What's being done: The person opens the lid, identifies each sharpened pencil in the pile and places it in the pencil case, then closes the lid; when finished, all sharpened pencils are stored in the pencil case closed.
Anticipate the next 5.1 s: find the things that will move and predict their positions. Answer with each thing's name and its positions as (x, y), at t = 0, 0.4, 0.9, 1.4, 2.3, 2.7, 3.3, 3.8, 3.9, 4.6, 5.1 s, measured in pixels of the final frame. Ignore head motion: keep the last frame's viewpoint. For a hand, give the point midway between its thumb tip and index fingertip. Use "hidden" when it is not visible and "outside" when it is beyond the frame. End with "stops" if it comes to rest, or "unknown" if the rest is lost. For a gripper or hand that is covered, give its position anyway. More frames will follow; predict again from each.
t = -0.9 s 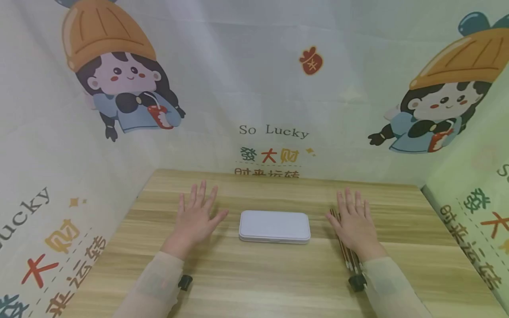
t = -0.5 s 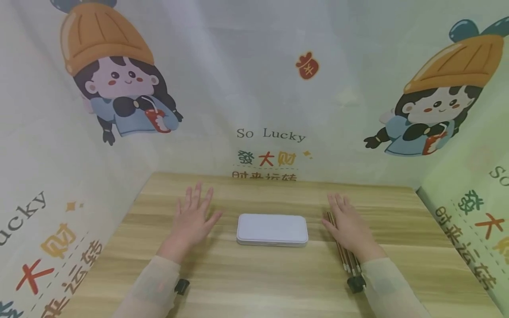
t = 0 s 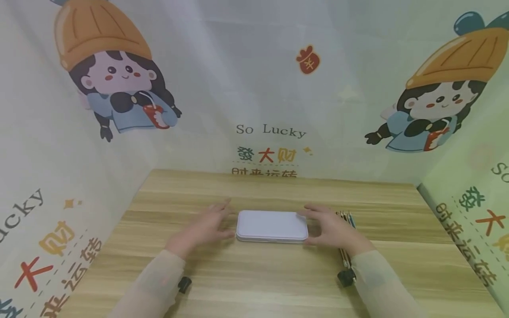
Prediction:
white pencil case lid: (272, 224) (272, 224) (272, 224) (273, 224) (273, 224) (273, 224) (273, 223) (274, 221) (274, 220) (273, 218) (273, 208)
left hand: (230, 216) (237, 224) (240, 223) (242, 222) (242, 222) (242, 221) (242, 222) (243, 221) (243, 221) (240, 219) (237, 218)
right hand: (292, 222) (291, 226) (289, 226) (288, 225) (289, 224) (289, 224) (289, 223) (291, 221) (290, 221) (290, 217) (293, 204)

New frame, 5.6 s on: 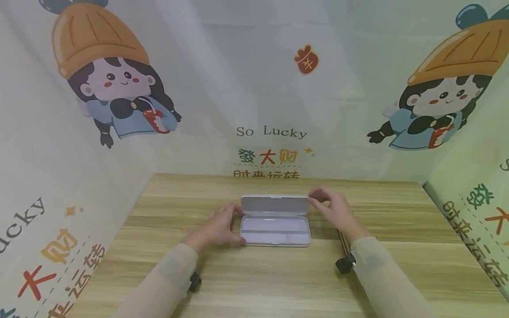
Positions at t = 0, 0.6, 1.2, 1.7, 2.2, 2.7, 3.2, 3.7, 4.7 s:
right hand: (299, 195) (298, 193) (296, 193) (299, 194) (311, 198) (328, 203) (341, 215) (347, 223) (349, 225)

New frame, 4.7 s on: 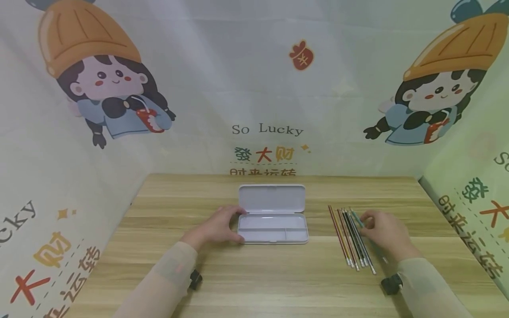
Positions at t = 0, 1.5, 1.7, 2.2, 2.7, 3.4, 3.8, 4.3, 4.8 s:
teal pencil: (368, 234) (341, 216) (331, 219) (308, 219) (291, 219) (276, 222) (273, 225) stops
right hand: (346, 221) (320, 210) (311, 212) (294, 214) (279, 215) (263, 218) (261, 219) (263, 217) (275, 217)

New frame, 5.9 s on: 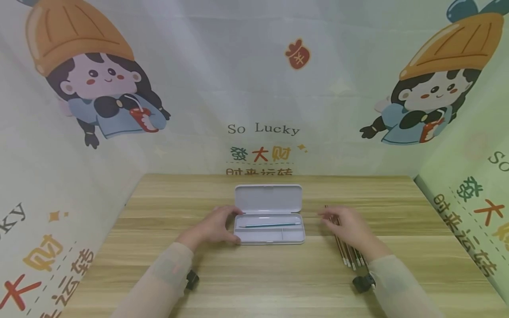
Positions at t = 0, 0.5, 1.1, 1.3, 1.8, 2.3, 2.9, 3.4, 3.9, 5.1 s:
dark purple pencil: (357, 241) (357, 241) (358, 240) (359, 240) (364, 239) (365, 233) (351, 223) (331, 224) (315, 222) (274, 219)
right hand: (310, 214) (326, 217) (340, 223) (341, 224) (344, 224) (343, 220) (331, 215) (316, 219) (300, 217) (262, 217)

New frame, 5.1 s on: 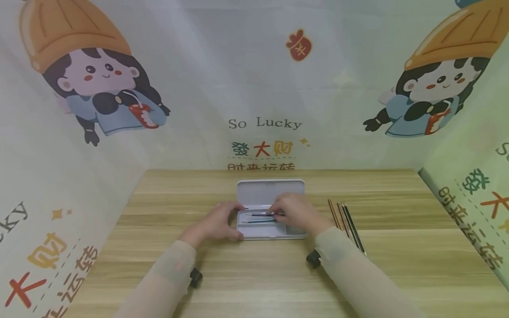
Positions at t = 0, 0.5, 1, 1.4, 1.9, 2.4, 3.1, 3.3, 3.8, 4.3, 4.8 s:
right hand: (264, 212) (259, 213) (259, 213) (261, 213) (275, 209) (285, 210) (307, 212) (314, 212) (325, 214) (332, 216) (338, 217)

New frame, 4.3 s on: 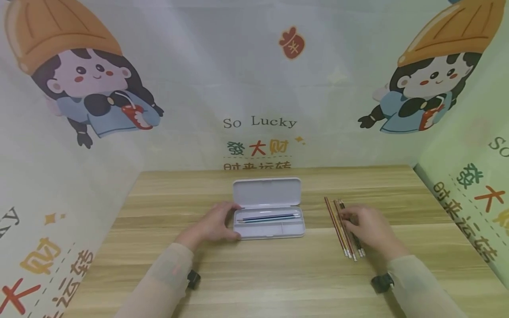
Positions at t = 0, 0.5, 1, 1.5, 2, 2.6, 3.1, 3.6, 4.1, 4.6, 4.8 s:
black pencil: (355, 234) (355, 234) (354, 228) (356, 226) (351, 217) (322, 215) (293, 214) (274, 212) (268, 215) stops
right hand: (329, 213) (335, 214) (337, 215) (339, 215) (332, 209) (306, 210) (280, 210) (264, 210) (260, 210) (263, 212) (269, 212)

